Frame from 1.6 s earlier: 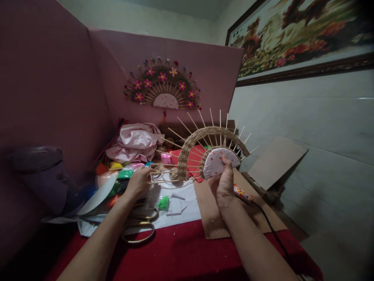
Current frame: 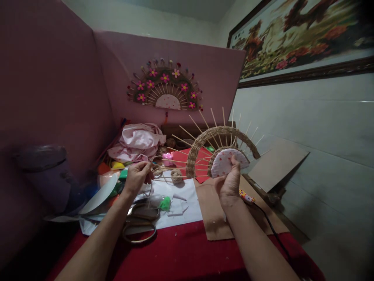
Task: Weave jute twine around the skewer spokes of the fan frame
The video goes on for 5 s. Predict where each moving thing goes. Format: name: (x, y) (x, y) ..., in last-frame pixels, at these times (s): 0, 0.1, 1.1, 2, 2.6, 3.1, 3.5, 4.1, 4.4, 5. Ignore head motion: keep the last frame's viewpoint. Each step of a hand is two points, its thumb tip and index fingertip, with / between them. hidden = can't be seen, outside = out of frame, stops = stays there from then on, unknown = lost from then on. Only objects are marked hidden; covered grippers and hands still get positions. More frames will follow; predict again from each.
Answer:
fan frame with skewer spokes: (224, 152) (223, 153) (200, 154) (170, 162) (157, 160) (142, 153) (140, 149) (140, 152) (143, 155) (139, 153)
jute twine strand: (155, 165) (153, 164) hidden hidden (189, 173) (186, 169) (180, 175) (182, 179) (187, 178) (182, 181)
left hand: (154, 164)/(156, 169) (151, 163)/(152, 168) (192, 170)/(193, 172) (157, 160)/(164, 155) (148, 161)/(155, 158) (141, 159)/(139, 155) (145, 158)/(138, 151) (141, 158)/(137, 155) (139, 158)/(139, 154) (151, 164)/(149, 159)
right hand: (234, 158)/(227, 155) (234, 158)/(227, 155) (204, 166)/(199, 164) (181, 187)/(179, 186) (189, 172)/(188, 173) (191, 171)/(192, 177) (184, 178)/(183, 182) (189, 178)/(187, 186) (190, 174)/(188, 179) (185, 178)/(184, 184)

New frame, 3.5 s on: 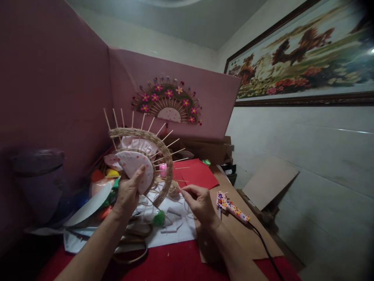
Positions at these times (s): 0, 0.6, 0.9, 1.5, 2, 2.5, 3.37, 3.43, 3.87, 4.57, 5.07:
fan frame with skewer spokes: (141, 158) (140, 161) (142, 164) (139, 162) (132, 160) (141, 165) (144, 165) (144, 166) (147, 168) (136, 165) (154, 170)
jute twine strand: (178, 188) (180, 193) (185, 192) (180, 195) (173, 200) (181, 193) (172, 211) (173, 213) (174, 214) (187, 186) (185, 187)
left hand: (145, 168)/(138, 161) (140, 167)/(137, 164) (138, 168)/(139, 164) (149, 174)/(148, 169) (146, 171)/(143, 167) (146, 172)/(144, 167) (151, 174)/(149, 171) (151, 174)/(149, 171) (151, 175)/(151, 170) (146, 173)/(143, 168) (158, 179)/(155, 172)
right hand: (182, 192)/(181, 196) (187, 192)/(184, 201) (188, 188)/(186, 193) (183, 192)/(181, 198) (176, 206)/(171, 207) (180, 193)/(180, 196) (169, 221)/(169, 222) (170, 225)/(169, 226) (173, 226)/(172, 226) (194, 185)/(194, 188) (185, 186)/(184, 192)

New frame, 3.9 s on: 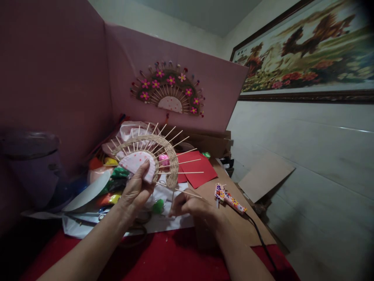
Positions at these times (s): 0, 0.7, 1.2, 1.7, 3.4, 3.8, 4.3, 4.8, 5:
fan frame with skewer spokes: (146, 157) (135, 154) (153, 160) (159, 161) (154, 158) (149, 159) (150, 159) (159, 159) (159, 159)
jute twine strand: (172, 203) (186, 177) (184, 177) (193, 181) (187, 184) (186, 181) (184, 181) (189, 181) (190, 180)
left hand: (151, 164)/(150, 160) (145, 162)/(141, 157) (157, 168)/(155, 162) (165, 175)/(168, 172) (161, 169)/(171, 170) (157, 166)/(165, 165) (158, 167)/(165, 166) (164, 170)/(172, 173) (163, 171)/(170, 174)
right hand: (171, 214)/(170, 214) (194, 175)/(193, 179) (184, 177)/(183, 182) (183, 179)/(181, 183) (178, 182)/(175, 186) (191, 182)/(189, 177) (185, 181)/(187, 178) (186, 182)/(183, 178) (189, 182)/(184, 176)

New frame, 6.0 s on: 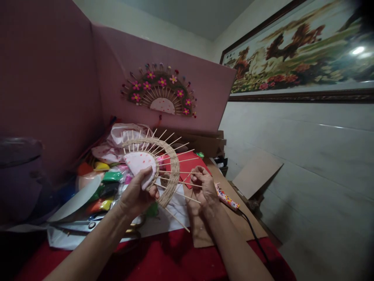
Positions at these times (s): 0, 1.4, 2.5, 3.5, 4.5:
fan frame with skewer spokes: (151, 162) (159, 164) (163, 168) (163, 169) (171, 177)
jute twine strand: (187, 177) (190, 172) (195, 174) (196, 168) (199, 165)
left hand: (152, 169)/(159, 176) (153, 170)/(157, 181) (155, 172)/(158, 183) (153, 174)/(157, 187) (157, 180)/(162, 199)
right hand: (194, 171)/(198, 169) (190, 171)/(191, 172) (202, 164)/(202, 169) (202, 165)/(200, 165) (197, 165)/(198, 166)

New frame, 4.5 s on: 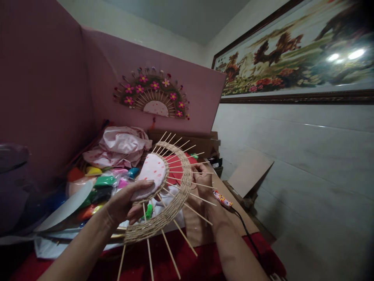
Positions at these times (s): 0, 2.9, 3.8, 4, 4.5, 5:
fan frame with skewer spokes: (165, 179) (182, 180) (180, 183) (182, 180) (187, 176) (188, 174)
jute twine strand: (192, 166) hidden (153, 173) (155, 171) (148, 166) (147, 167)
right hand: (191, 167)/(192, 167) (197, 167)/(190, 169) (193, 170)/(188, 171) (194, 169)/(191, 169) (199, 167)/(195, 166) (200, 166)/(197, 166)

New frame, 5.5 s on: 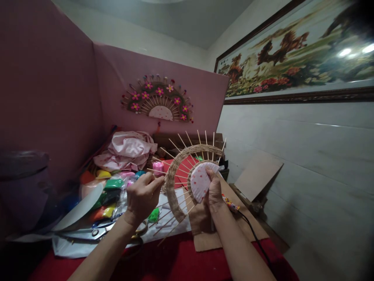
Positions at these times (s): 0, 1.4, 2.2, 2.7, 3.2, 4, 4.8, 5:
fan frame with skewer spokes: (193, 174) (198, 170) (201, 169) (201, 170) (200, 170) (206, 168) (205, 165) (205, 165)
jute twine strand: (165, 176) (165, 175) (170, 178) (164, 178) (175, 185) (164, 174) (173, 183) (172, 183)
left hand: (162, 182)/(165, 179) (161, 179)/(162, 181) (167, 186)/(171, 182) (153, 172)/(168, 179) (177, 194)/(181, 187) (156, 180)/(162, 181) (170, 190)/(175, 187) (169, 189)/(172, 191)
right hand: (207, 169)/(203, 170) (212, 167)/(208, 167) (215, 168)/(210, 167) unknown

